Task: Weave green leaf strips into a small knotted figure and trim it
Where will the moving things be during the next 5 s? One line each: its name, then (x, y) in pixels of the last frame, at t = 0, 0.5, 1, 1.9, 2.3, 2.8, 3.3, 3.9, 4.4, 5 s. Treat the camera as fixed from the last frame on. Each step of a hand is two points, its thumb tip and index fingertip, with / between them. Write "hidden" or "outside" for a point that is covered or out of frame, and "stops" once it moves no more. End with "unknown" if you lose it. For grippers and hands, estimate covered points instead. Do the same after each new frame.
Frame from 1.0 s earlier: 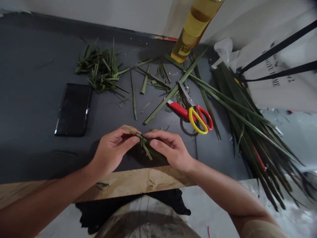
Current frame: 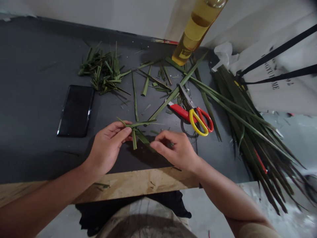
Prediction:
woven green leaf figure: (134, 129) (130, 126) (133, 135) (137, 136) (143, 145) (145, 150) (146, 149) (150, 134) (142, 143) (141, 143)
left hand: (134, 129)/(131, 126) (127, 125)/(126, 123) (133, 135)/(132, 131) (141, 136)/(139, 130) (146, 146)/(143, 139) (147, 154)/(143, 149) (146, 154)/(145, 152) (139, 162)/(139, 165) (148, 149)/(143, 143) (148, 151)/(142, 146)
right hand: (149, 144)/(156, 148) (151, 152)/(150, 151) (153, 140)/(153, 132) (159, 143)/(148, 141) (154, 150)/(152, 143) (145, 152)/(146, 145) (145, 151)/(143, 142) (154, 135)/(154, 131) (146, 147)/(150, 145) (147, 147)/(148, 148)

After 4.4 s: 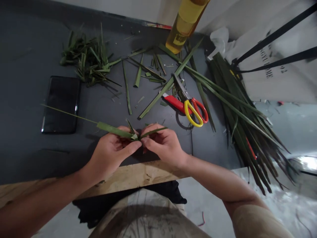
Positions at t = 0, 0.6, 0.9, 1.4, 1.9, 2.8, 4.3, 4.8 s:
woven green leaf figure: (135, 137) (134, 137) (132, 138) (133, 136) (128, 133) (128, 134) (127, 135) (131, 136)
left hand: (141, 142)/(137, 137) (141, 145)/(135, 140) (141, 146)/(133, 142) (141, 144)/(134, 142) (135, 138)/(129, 135) (129, 135)/(126, 134) (128, 134)/(125, 138) (130, 136)/(128, 141)
right hand: (138, 141)/(143, 139) (141, 141)/(142, 142) (143, 143)/(140, 145) (144, 149)/(137, 153) (146, 147)/(137, 146) (140, 141)/(137, 142) (139, 132)/(140, 124) (141, 132)/(141, 128)

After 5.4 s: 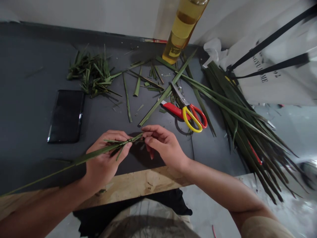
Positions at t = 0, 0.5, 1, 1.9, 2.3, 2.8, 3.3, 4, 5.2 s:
left hand: (128, 140)/(126, 144) (128, 141)/(127, 145) (132, 147)/(129, 146) (138, 148)/(133, 145) (136, 145)/(131, 143) (134, 140)/(132, 141) (133, 141)/(131, 142) (134, 142)/(132, 143) (136, 144)/(127, 142)
right hand: (143, 140)/(140, 131) (143, 136)/(144, 134) (144, 140)/(138, 138) (144, 143)/(143, 141) (144, 144)/(143, 145) (145, 143)/(135, 139) (140, 145)/(142, 134) (141, 145)/(135, 140) (127, 153)/(138, 152)

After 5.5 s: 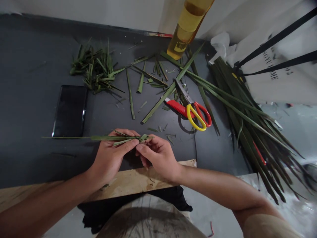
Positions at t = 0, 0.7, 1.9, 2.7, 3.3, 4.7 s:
right hand: (136, 144)/(140, 151) (131, 151)/(134, 149) (143, 141)/(141, 140) (137, 142)/(140, 141) (136, 145)/(138, 150) (143, 140)/(145, 140)

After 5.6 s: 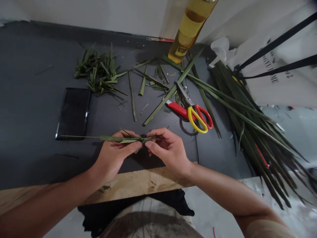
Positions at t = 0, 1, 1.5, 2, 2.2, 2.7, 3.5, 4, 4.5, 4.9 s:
right hand: (143, 143)/(147, 140) (139, 149)/(140, 147) (146, 146)/(141, 144) (146, 146)/(142, 144) (146, 146)/(141, 145) (148, 145)/(145, 146) (148, 146)/(144, 149) (149, 144)/(145, 145) (147, 144)/(143, 144) (140, 146)/(141, 140)

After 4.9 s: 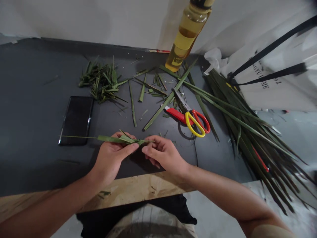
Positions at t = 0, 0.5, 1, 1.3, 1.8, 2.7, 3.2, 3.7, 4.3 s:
woven green leaf figure: (134, 141) (136, 144) (134, 142) (137, 147) (135, 144) (137, 147) (136, 147) (134, 145) (135, 150)
left hand: (138, 144)/(131, 142) (141, 146)/(133, 144) (140, 145)/(131, 141) (141, 150)/(134, 146) (139, 146)/(134, 144) (140, 149)/(131, 146) (140, 149)/(131, 147) (139, 146)/(127, 144) (140, 152)/(130, 150)
right hand: (140, 150)/(142, 145) (135, 153)/(141, 158) (134, 158)/(135, 161) (134, 160)/(135, 163) (139, 154)/(137, 158) (136, 154)/(149, 167) (135, 155)/(145, 170) (138, 154)/(141, 153) (143, 152)/(144, 151)

